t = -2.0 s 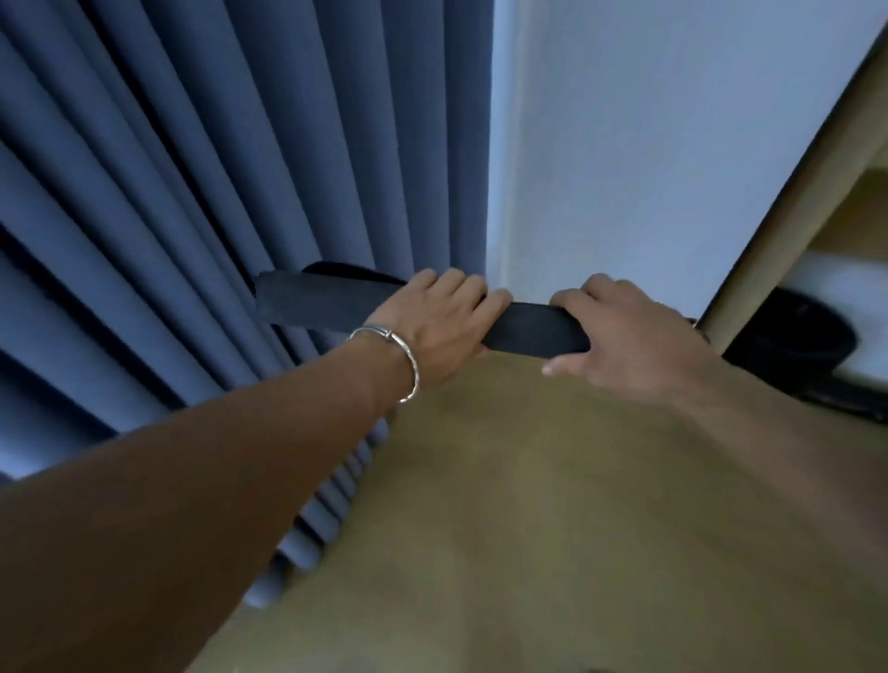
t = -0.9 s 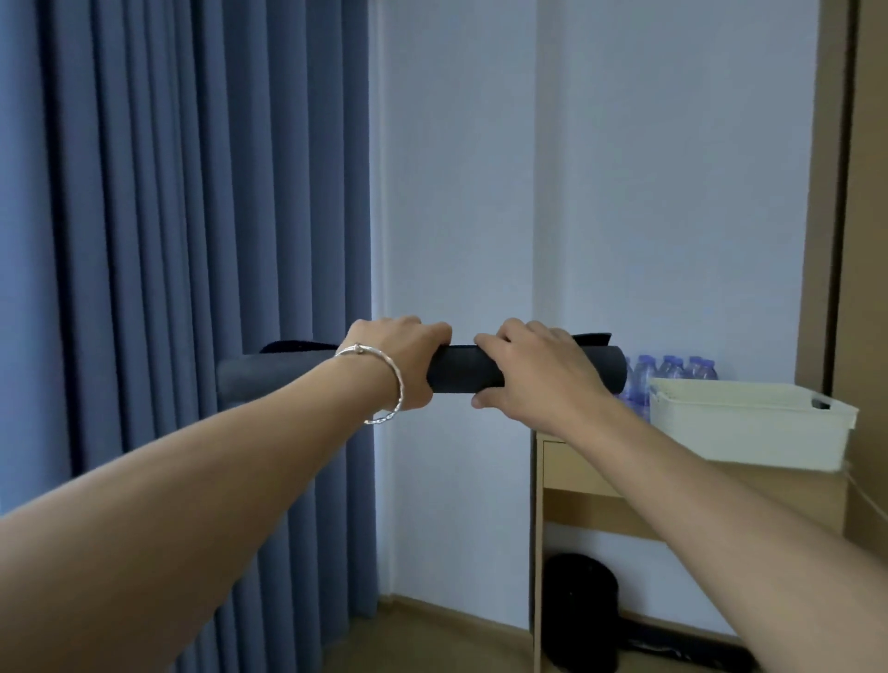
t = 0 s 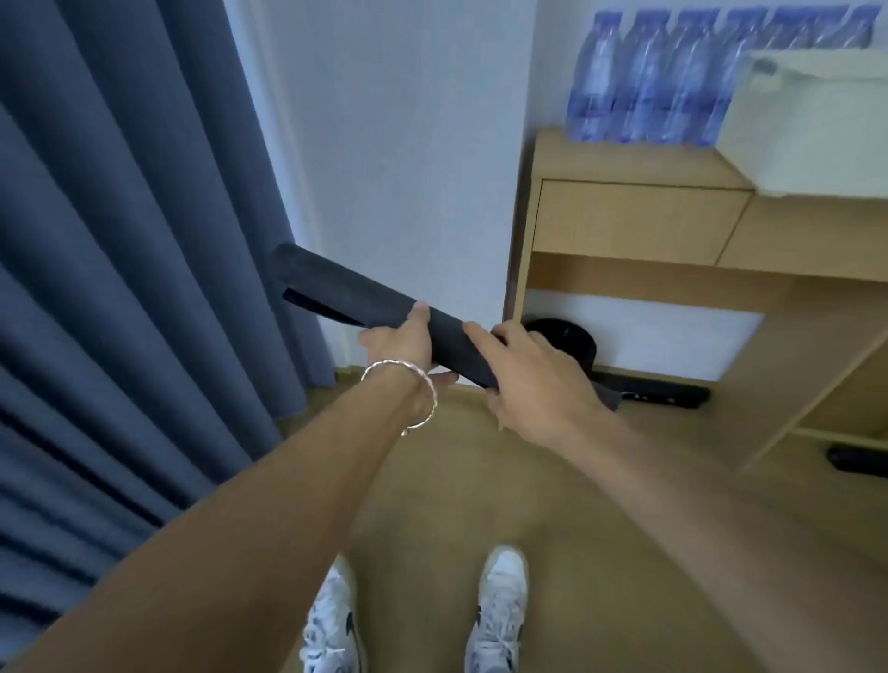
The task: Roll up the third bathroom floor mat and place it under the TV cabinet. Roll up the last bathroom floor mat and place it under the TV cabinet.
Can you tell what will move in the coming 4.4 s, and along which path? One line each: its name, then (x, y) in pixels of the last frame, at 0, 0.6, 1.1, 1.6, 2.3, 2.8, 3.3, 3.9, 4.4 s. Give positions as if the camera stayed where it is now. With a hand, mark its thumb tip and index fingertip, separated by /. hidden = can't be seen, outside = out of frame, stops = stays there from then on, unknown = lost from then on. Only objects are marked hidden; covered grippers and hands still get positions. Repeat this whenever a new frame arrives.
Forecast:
rolled dark grey floor mat: (444, 340) (414, 417) (431, 389) (433, 399) (433, 399) (433, 399) (433, 399) hidden hidden
left hand: (426, 308)/(400, 331) (408, 417)/(399, 427) (426, 391)/(425, 399) (415, 431)/(410, 438) (278, 334)/(299, 323) outside outside unknown
right hand: (492, 379)/(468, 318) (441, 445)/(425, 417) (456, 398)/(442, 383) (447, 442)/(444, 424) (330, 331)/(351, 341) outside outside unknown

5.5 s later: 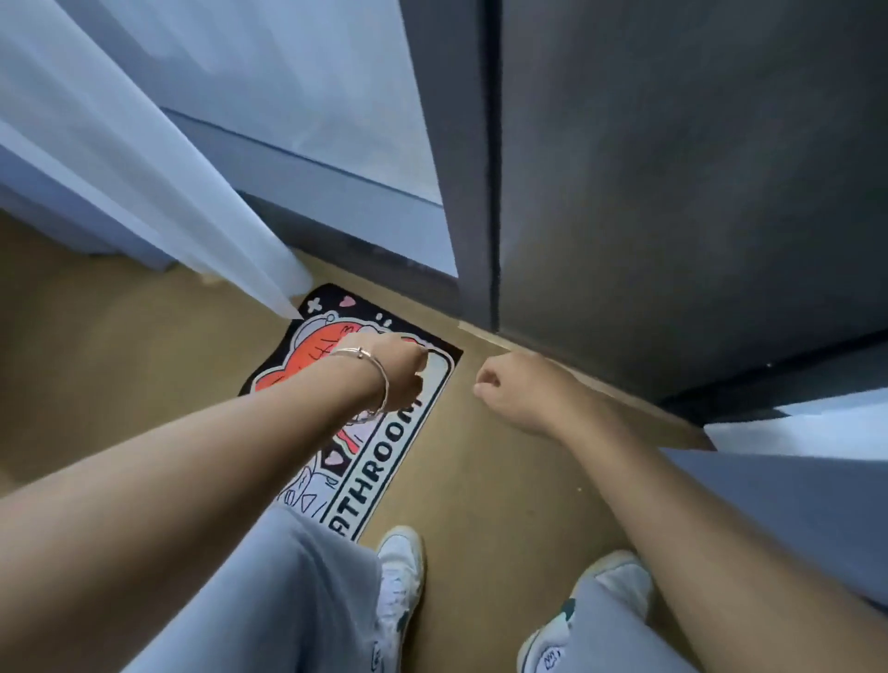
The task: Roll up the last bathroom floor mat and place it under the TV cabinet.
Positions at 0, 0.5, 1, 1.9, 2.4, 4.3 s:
cartoon-print bathroom mat with grey backing: (340, 423) (340, 423) (340, 423) (340, 423) (340, 423) (406, 465)
left hand: (421, 374)/(417, 367) (325, 450)/(315, 408) (321, 463)/(309, 415) (342, 609)/(312, 594) (327, 605)/(306, 598) (496, 571)/(485, 562)
right hand: (483, 382)/(480, 391) (363, 419)/(357, 389) (368, 408)/(351, 347) (362, 481)/(338, 435) (368, 496)/(336, 438) (475, 619)/(464, 608)

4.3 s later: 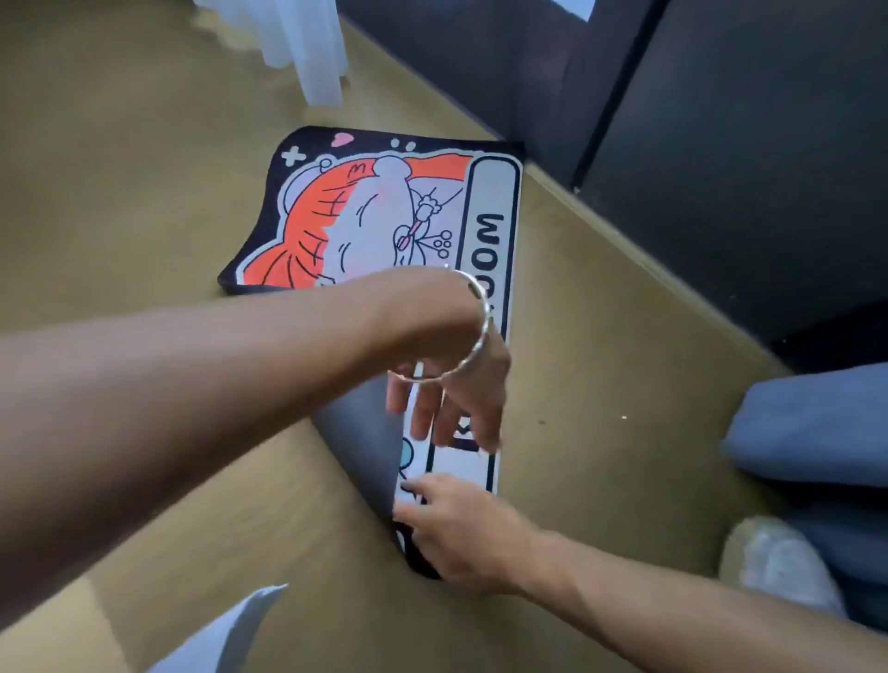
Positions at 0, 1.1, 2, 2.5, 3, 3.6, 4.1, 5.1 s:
cartoon-print bathroom mat with grey backing: (395, 284) (411, 292) (402, 292) (398, 289) (400, 287) (397, 290) (397, 300) (400, 303)
left hand: (494, 441)/(471, 432) (479, 456)/(459, 457) (431, 461)/(420, 470) (433, 425)/(447, 406) (436, 427)/(441, 417) (427, 417)/(449, 374) (420, 436)/(423, 418) (442, 454)/(423, 407)
right hand: (414, 528)/(399, 512) (559, 410)/(545, 405) (482, 444)/(490, 431) (485, 407)/(482, 404) (474, 434)/(478, 410) (499, 430)/(489, 420) (469, 438)/(463, 419) (460, 443)/(450, 394)

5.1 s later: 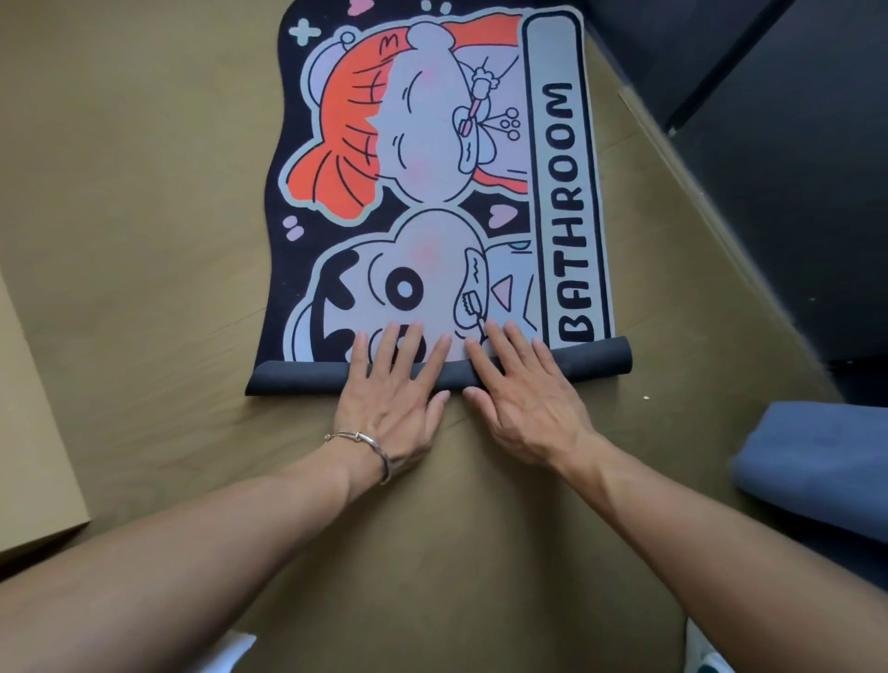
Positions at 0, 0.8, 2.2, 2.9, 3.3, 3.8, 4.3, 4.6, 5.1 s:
cartoon-print bathroom mat with grey backing: (437, 215) (427, 198) (442, 203) (426, 246) (424, 232) (423, 223) (422, 204) (425, 196) (419, 173)
left hand: (444, 389)/(434, 336) (452, 332)/(444, 271) (455, 357)/(452, 313) (467, 375)/(443, 323) (445, 321)/(419, 285) (455, 377)/(455, 325) (461, 338)/(440, 283) (450, 334)/(426, 270) (440, 263)/(431, 220)
right hand: (465, 382)/(467, 329) (454, 318)/(460, 264) (478, 352)/(488, 324) (485, 374)/(488, 352) (473, 302)/(484, 281) (481, 277)/(482, 255) (466, 315)/(476, 288) (457, 289)/(470, 269) (447, 276)/(458, 249)

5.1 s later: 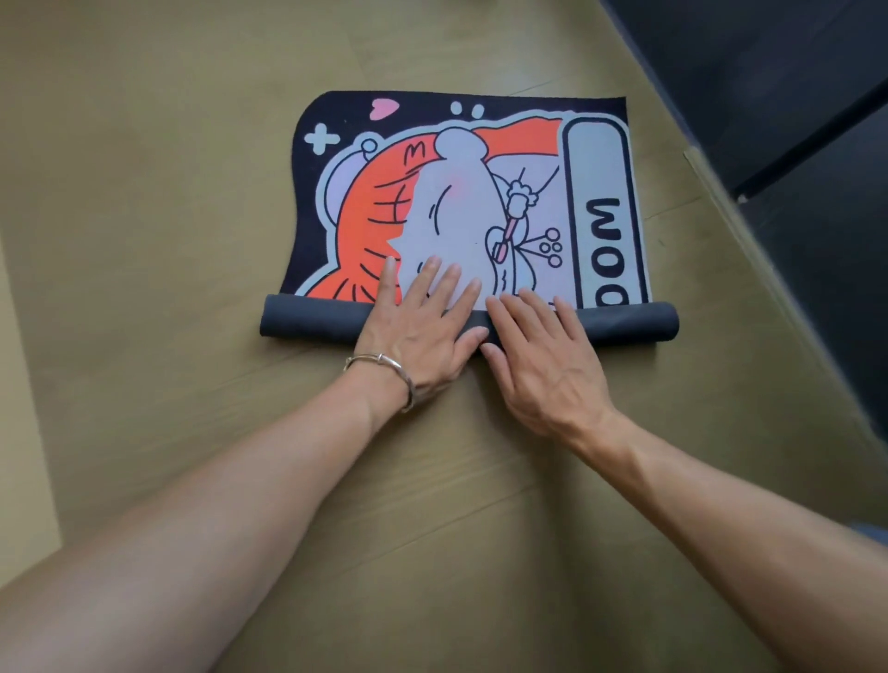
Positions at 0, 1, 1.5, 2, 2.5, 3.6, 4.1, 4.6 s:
cartoon-print bathroom mat with grey backing: (466, 225) (490, 263) (528, 372) (524, 348) (525, 319) (527, 284) (504, 426) (502, 400)
left hand: (482, 326)/(473, 273) (455, 364)/(469, 333) (501, 482)/(507, 443) (503, 458)/(490, 388) (514, 424)/(511, 355) (501, 314)/(519, 260) (474, 472)/(486, 418) (484, 461)/(491, 395)
right hand: (488, 340)/(500, 307) (497, 378)/(501, 335) (542, 503)/(556, 454) (539, 418)/(540, 360) (540, 354)/(540, 310) (563, 331)/(557, 289) (553, 478)/(539, 431) (540, 390)/(537, 332)

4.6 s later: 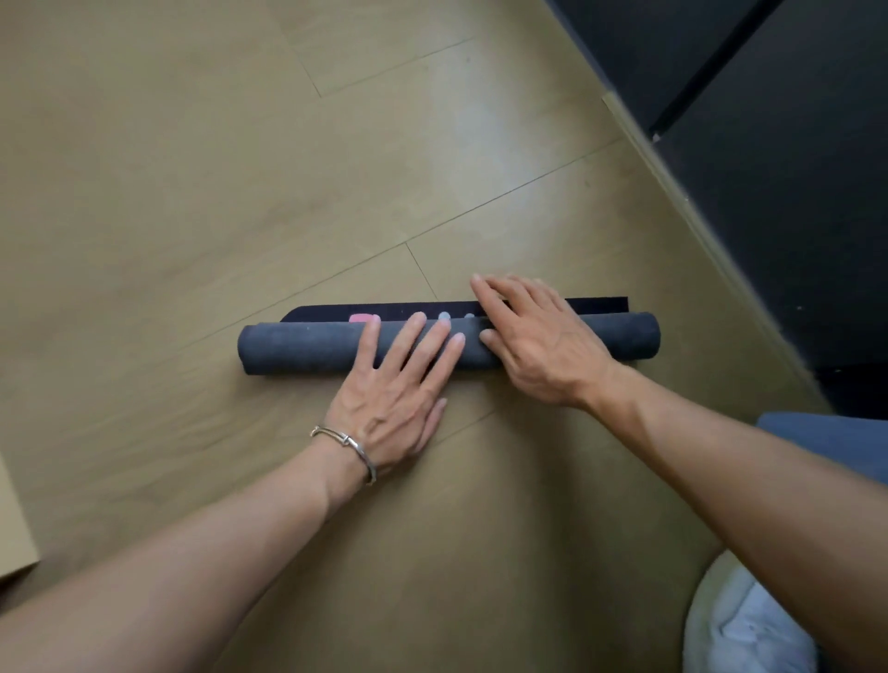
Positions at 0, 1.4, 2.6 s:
cartoon-print bathroom mat with grey backing: (450, 340) (504, 232) (699, 214)
left hand: (437, 397)/(440, 338) (503, 203)/(486, 205) (675, 287)/(648, 252)
right hand: (482, 326)/(476, 274) (505, 305)/(493, 249) (708, 266)/(731, 211)

